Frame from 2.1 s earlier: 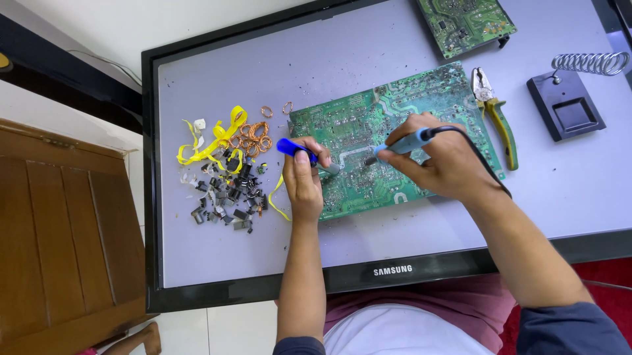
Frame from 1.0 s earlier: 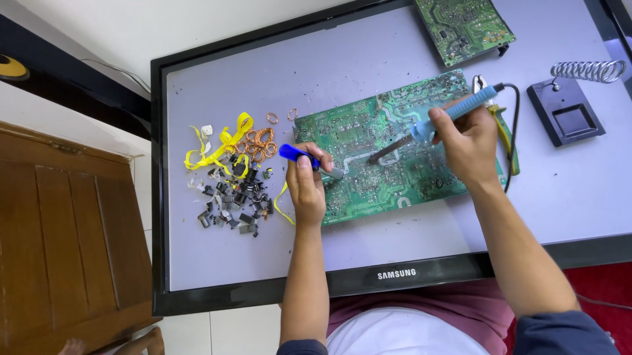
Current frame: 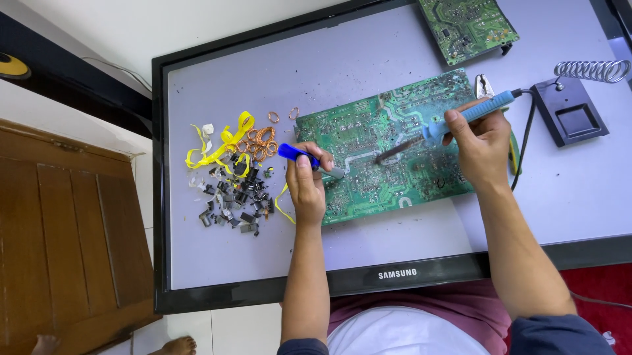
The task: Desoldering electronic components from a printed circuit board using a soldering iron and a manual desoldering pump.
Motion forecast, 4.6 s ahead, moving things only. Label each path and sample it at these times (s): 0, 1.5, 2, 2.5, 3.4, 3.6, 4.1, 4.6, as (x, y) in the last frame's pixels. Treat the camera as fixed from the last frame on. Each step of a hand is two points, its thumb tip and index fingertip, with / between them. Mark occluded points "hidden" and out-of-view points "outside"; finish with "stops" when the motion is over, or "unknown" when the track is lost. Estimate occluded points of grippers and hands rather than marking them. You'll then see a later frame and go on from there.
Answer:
light blue soldering iron: (444, 127) (433, 133) (433, 133) (432, 133) (371, 137) (362, 152) (409, 153) (447, 143)
blue and grey desoldering pump: (311, 161) (311, 162) (311, 162) (310, 161) (308, 160) (303, 159) (307, 152) (326, 150)
left hand: (301, 157)/(320, 156) (301, 158)/(319, 156) (301, 158)/(319, 158) (301, 159)/(319, 157) (297, 156)/(314, 154) (291, 154)/(307, 150) (317, 144)/(308, 134) (337, 145)/(331, 134)
right hand: (449, 112)/(452, 117) (437, 117)/(437, 123) (435, 118)/(435, 125) (434, 119)/(435, 124) (358, 147)/(372, 142) (355, 160)/(364, 153) (395, 164)/(397, 158) (442, 138)/(448, 135)

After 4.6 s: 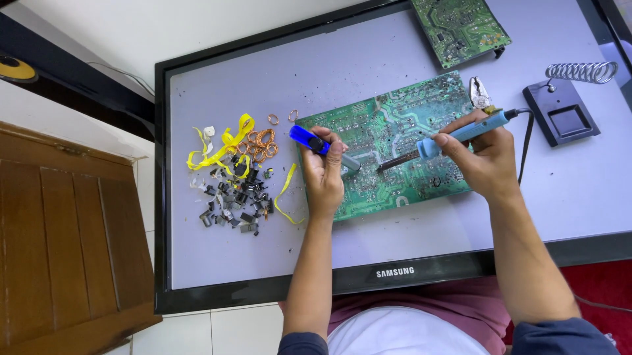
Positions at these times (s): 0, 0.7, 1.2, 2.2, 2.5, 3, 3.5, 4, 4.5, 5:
light blue soldering iron: (442, 142) (427, 144) (431, 142) (426, 148) (424, 143) (425, 143) (421, 147) (422, 147) (425, 144) (417, 141)
blue and grey desoldering pump: (325, 149) (317, 154) (311, 169) (319, 155) (313, 157) stops
left hand: (336, 144)/(329, 134) (328, 148)/(325, 144) (278, 174)/(324, 180) (318, 154)/(335, 151) (306, 153)/(323, 152) (301, 154)/(317, 154) stops
right hand: (438, 137)/(443, 134) (425, 136)/(429, 133) (433, 130)/(437, 129) (422, 142)/(428, 136) (423, 136)/(427, 133) (428, 132)/(430, 132) (422, 136)/(425, 136) (425, 136)/(427, 136) (429, 132)/(431, 134) (421, 130)/(424, 132)

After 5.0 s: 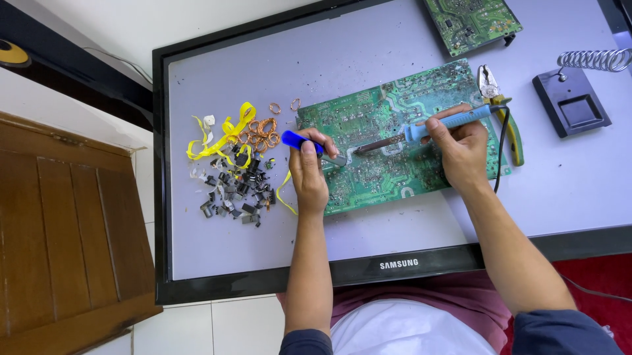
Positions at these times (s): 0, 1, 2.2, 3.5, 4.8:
light blue soldering iron: (425, 130) (422, 131) (456, 127) (460, 125) (452, 133)
right hand: (429, 119)/(431, 121) (423, 120)/(427, 120) (462, 109)/(465, 113) (465, 107)/(469, 110) (455, 115)/(458, 116)

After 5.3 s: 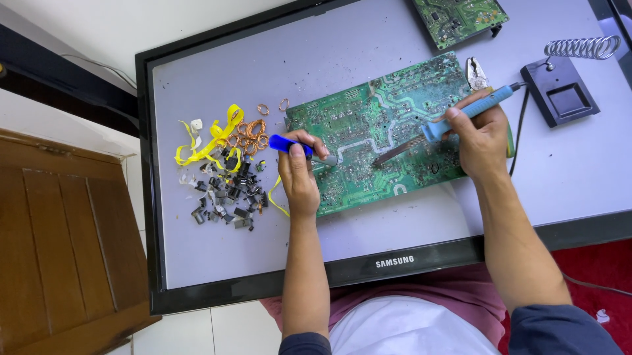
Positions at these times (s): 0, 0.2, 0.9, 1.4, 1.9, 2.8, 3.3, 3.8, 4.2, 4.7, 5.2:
light blue soldering iron: (443, 127) (441, 127) (449, 125) (442, 128) (433, 125) (446, 129) (446, 129) (437, 140) (445, 135) (455, 140) (461, 134)
blue and grey desoldering pump: (303, 150) (304, 150) (303, 149) (304, 151) (302, 152) (301, 151) (301, 150) (301, 150) (322, 149) (336, 150) (355, 153)
left hand: (294, 146)/(311, 144) (294, 146)/(311, 144) (297, 146)/(311, 143) (297, 147)/(311, 144) (291, 147)/(310, 143) (293, 147)/(308, 143) (292, 146)/(307, 143) (292, 146)/(307, 143) (340, 146)/(328, 138) (352, 144)/(342, 140) (376, 151)/(371, 150)
right hand: (448, 108)/(451, 109) (445, 111)/(448, 112) (455, 105)/(463, 110) (442, 110)/(452, 114) (427, 111)/(436, 108) (449, 109)/(454, 116) (448, 108)/(455, 115) (430, 141)/(440, 134) (441, 130)/(452, 124) (449, 125)/(459, 125) (464, 120)/(470, 120)

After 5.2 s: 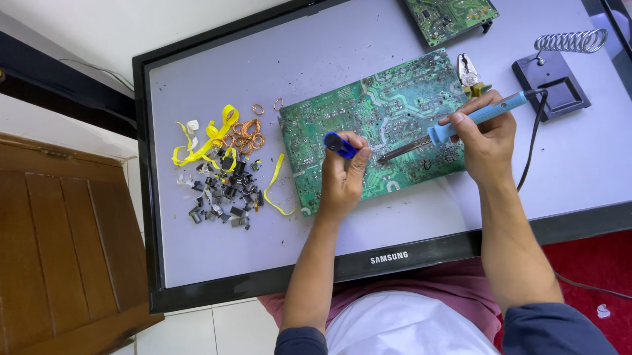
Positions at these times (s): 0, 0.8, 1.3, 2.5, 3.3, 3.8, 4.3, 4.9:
light blue soldering iron: (451, 129) (436, 129) (436, 129) (435, 135) (430, 132) (432, 133) (415, 131) (437, 147)
blue and grey desoldering pump: (347, 150) (310, 158) (319, 149) (308, 149) (288, 152) (289, 150) (303, 154) (318, 150)
left hand: (366, 147)/(362, 146) (281, 156)/(327, 165) (320, 147)/(339, 152) (301, 145)/(315, 145) (277, 147)/(293, 145) (279, 145)/(295, 144) (292, 150)/(308, 149) (334, 146)/(325, 138)
right hand: (454, 115)/(461, 115) (440, 113)/(445, 114) (440, 114)/(447, 114) (434, 131)/(443, 122) (426, 119)/(434, 117) (426, 121)/(438, 118) (399, 126)/(416, 120) (433, 146)/(438, 136)

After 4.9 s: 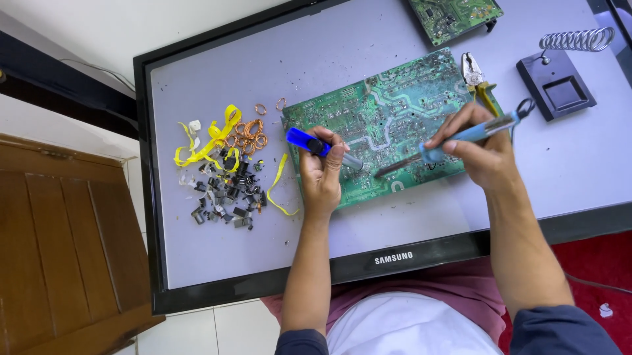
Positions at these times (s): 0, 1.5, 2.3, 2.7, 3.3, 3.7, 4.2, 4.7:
light blue soldering iron: (444, 147) (438, 127) (434, 135) (431, 137) (429, 144) (426, 140) (434, 120) (446, 118)
blue and grey desoldering pump: (324, 150) (300, 152) (298, 151) (296, 149) (296, 149) (295, 148) (298, 150) (300, 164)
left hand: (340, 146)/(331, 138) (277, 156)/(307, 146) (296, 148)/(306, 145) (301, 143)/(303, 142) (304, 142)/(302, 139) (303, 142)/(301, 139) (298, 152)/(308, 143) (280, 170)/(319, 173)
right hand: (441, 146)/(445, 136) (448, 106)/(455, 105) (437, 121)/(453, 115) (433, 126)/(449, 118) (430, 136)/(448, 127) (425, 131)/(442, 120) (437, 96)/(451, 99) (455, 93)/(469, 95)

